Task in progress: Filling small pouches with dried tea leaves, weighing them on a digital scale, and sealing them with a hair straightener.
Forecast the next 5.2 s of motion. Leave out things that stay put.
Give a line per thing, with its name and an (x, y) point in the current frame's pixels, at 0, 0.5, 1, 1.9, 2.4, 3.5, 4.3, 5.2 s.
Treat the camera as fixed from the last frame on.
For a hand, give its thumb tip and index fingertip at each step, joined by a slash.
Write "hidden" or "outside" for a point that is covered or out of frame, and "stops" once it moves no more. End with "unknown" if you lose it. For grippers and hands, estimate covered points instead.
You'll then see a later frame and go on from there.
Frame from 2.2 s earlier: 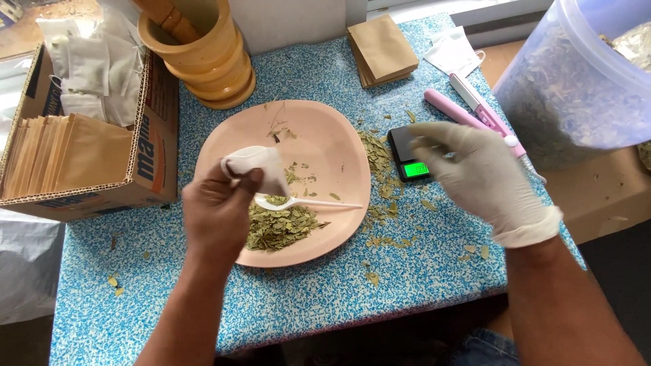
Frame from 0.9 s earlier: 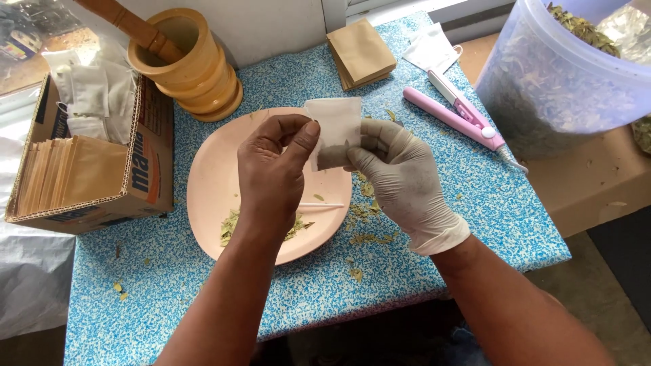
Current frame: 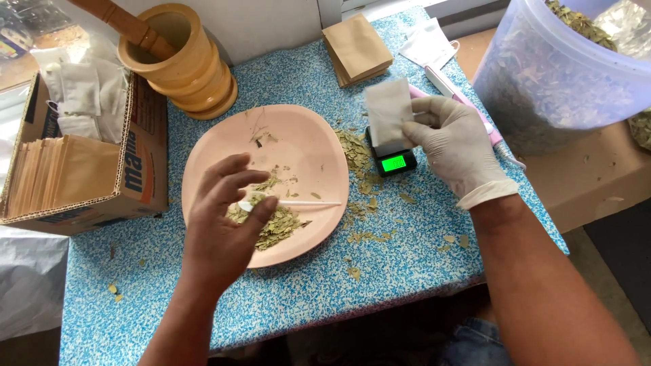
white tea pouch with leaves: (390, 114) (383, 131) (386, 133) (386, 133) (386, 133) (386, 130) (239, 202) (170, 203)
left hand: (274, 201)/(269, 179) (242, 203)/(233, 180) (232, 202)/(223, 182) (228, 202)/(220, 185) (229, 202)/(221, 185) (220, 204)/(213, 187) (228, 212)/(233, 199) (148, 205)/(159, 197)
right hand: (399, 128)/(400, 111) (404, 137)/(401, 120) (416, 115)/(413, 118) (418, 114)/(412, 117) (418, 114)/(413, 119) (404, 130)/(403, 103) (263, 214)/(258, 195) (287, 205)/(290, 202)

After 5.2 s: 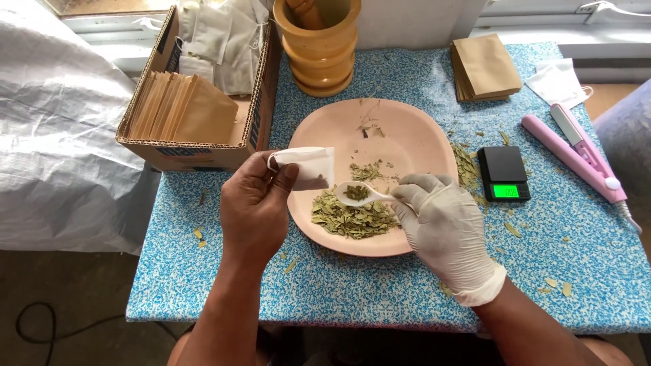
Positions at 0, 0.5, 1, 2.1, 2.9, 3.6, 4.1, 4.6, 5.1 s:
white tea pouch with leaves: (305, 169) (329, 178) (356, 194) (365, 208) (378, 192) (379, 195) (375, 190) (377, 197) (352, 179)
white plastic spoon: (380, 196) (412, 159) (411, 176) (399, 203) (420, 195) (419, 198) (416, 197) (415, 202) (418, 188)
left hand: (293, 164)/(299, 160) (314, 175)/(318, 175) (337, 188)/(338, 182) (356, 195)/(359, 188) (356, 211)/(356, 180) (357, 206)/(353, 171) (352, 200)/(347, 168) (356, 202)/(352, 171) (330, 187)/(324, 159)
right hand: (391, 202)/(395, 199) (431, 176)/(441, 159) (429, 188)/(434, 173) (414, 209)/(410, 197) (423, 202)/(427, 187) (422, 207)/(421, 194) (423, 208)/(422, 193) (418, 211)/(416, 199) (436, 199)/(433, 185)

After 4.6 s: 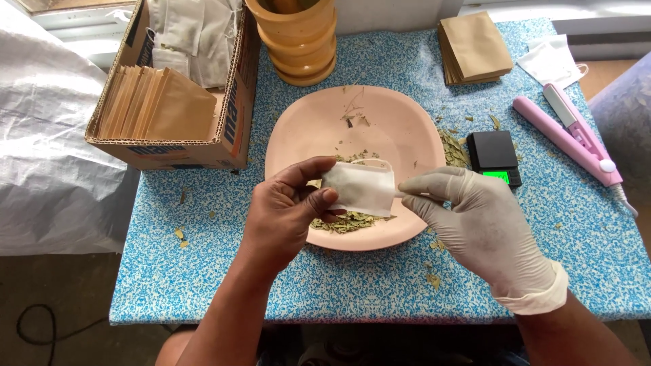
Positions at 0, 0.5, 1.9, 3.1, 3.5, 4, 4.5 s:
white tea pouch with leaves: (359, 189) (333, 172) (363, 184) (372, 190) (366, 196) stops
white plastic spoon: (398, 193) (400, 178) hidden (370, 206) stops
left hand: (337, 195)/(334, 163) (310, 181)/(303, 151) (375, 209)/(366, 176) (350, 200)/(340, 170) (350, 197)/(347, 181) (336, 184)/(335, 179) (343, 191)/(342, 190)
right hand: (402, 202)/(400, 190) (419, 189)/(417, 175) (388, 197)/(387, 185) (387, 193)/(386, 179) (384, 201)/(382, 185) (387, 200)/(385, 181) (378, 205)/(374, 188)

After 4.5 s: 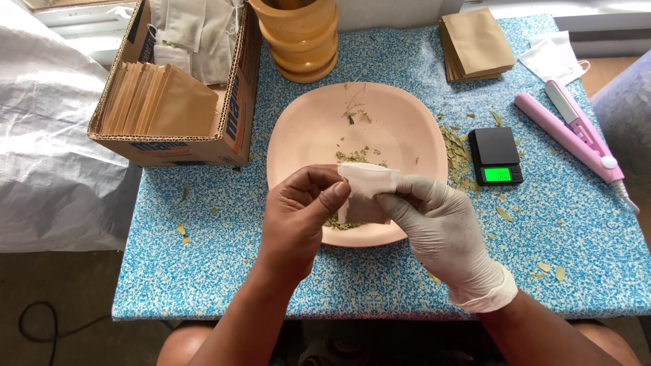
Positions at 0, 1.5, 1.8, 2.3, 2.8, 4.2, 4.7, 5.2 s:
white tea pouch with leaves: (367, 192) (335, 181) (335, 180) (334, 179) (334, 177) (329, 175) (336, 177) (349, 180)
left hand: (345, 187)/(344, 186) (334, 185)/(322, 160) (335, 185)/(321, 161) (334, 184)/(321, 158) (335, 180)/(321, 156) (331, 179)/(316, 154) (339, 181)/(323, 155) (349, 184)/(333, 163)
right hand: (380, 201)/(376, 184) (505, 149)/(491, 126) (508, 154)/(489, 130) (508, 152)/(489, 131) (505, 151)/(488, 131) (527, 160)/(509, 142) (463, 168)/(457, 141) (378, 204)/(378, 176)

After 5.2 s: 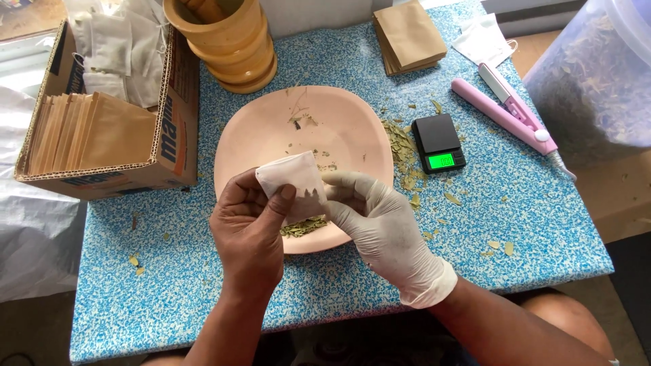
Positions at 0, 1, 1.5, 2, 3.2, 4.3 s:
white tea pouch with leaves: (293, 187) (304, 188) (351, 142) (443, 113) (439, 123) (439, 123)
left hand: (290, 192)/(273, 173) (312, 202)/(284, 172) (276, 190)/(266, 164) (267, 188)/(258, 162) (270, 189)/(259, 162) (262, 184)/(254, 160)
right hand: (322, 208)/(320, 179) (329, 206)/(329, 183) (372, 169)/(374, 146) (455, 127)/(462, 113) (473, 119)/(471, 116) (473, 115)/(467, 118)

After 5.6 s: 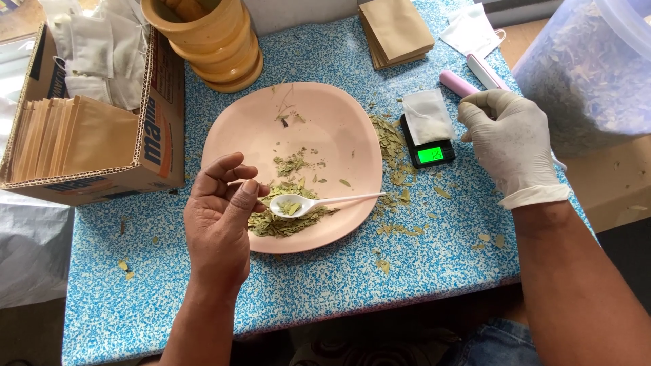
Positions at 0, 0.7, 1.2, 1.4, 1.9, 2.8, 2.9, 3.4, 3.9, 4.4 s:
white tea pouch with leaves: (427, 116) (427, 116) (427, 116) (427, 116) (426, 115) (426, 117) (421, 116) (322, 179) (299, 199) (279, 191)
left hand: (251, 184)/(241, 159) (251, 184)/(242, 159) (250, 183)/(242, 159) (250, 183)/(242, 159) (250, 184)/(243, 159) (250, 184)/(243, 161) (252, 185)/(247, 161) (302, 202)/(301, 172) (286, 198)/(282, 183) (267, 194)/(262, 177)
right hand: (461, 106)/(455, 109) (458, 112)/(453, 112) (450, 113)/(448, 112) (450, 115)/(448, 113) (443, 118)/(442, 113) (442, 117)/(441, 115) (438, 120)/(436, 115) (347, 184)/(345, 167) (381, 143)/(375, 123) (437, 129)/(422, 105)

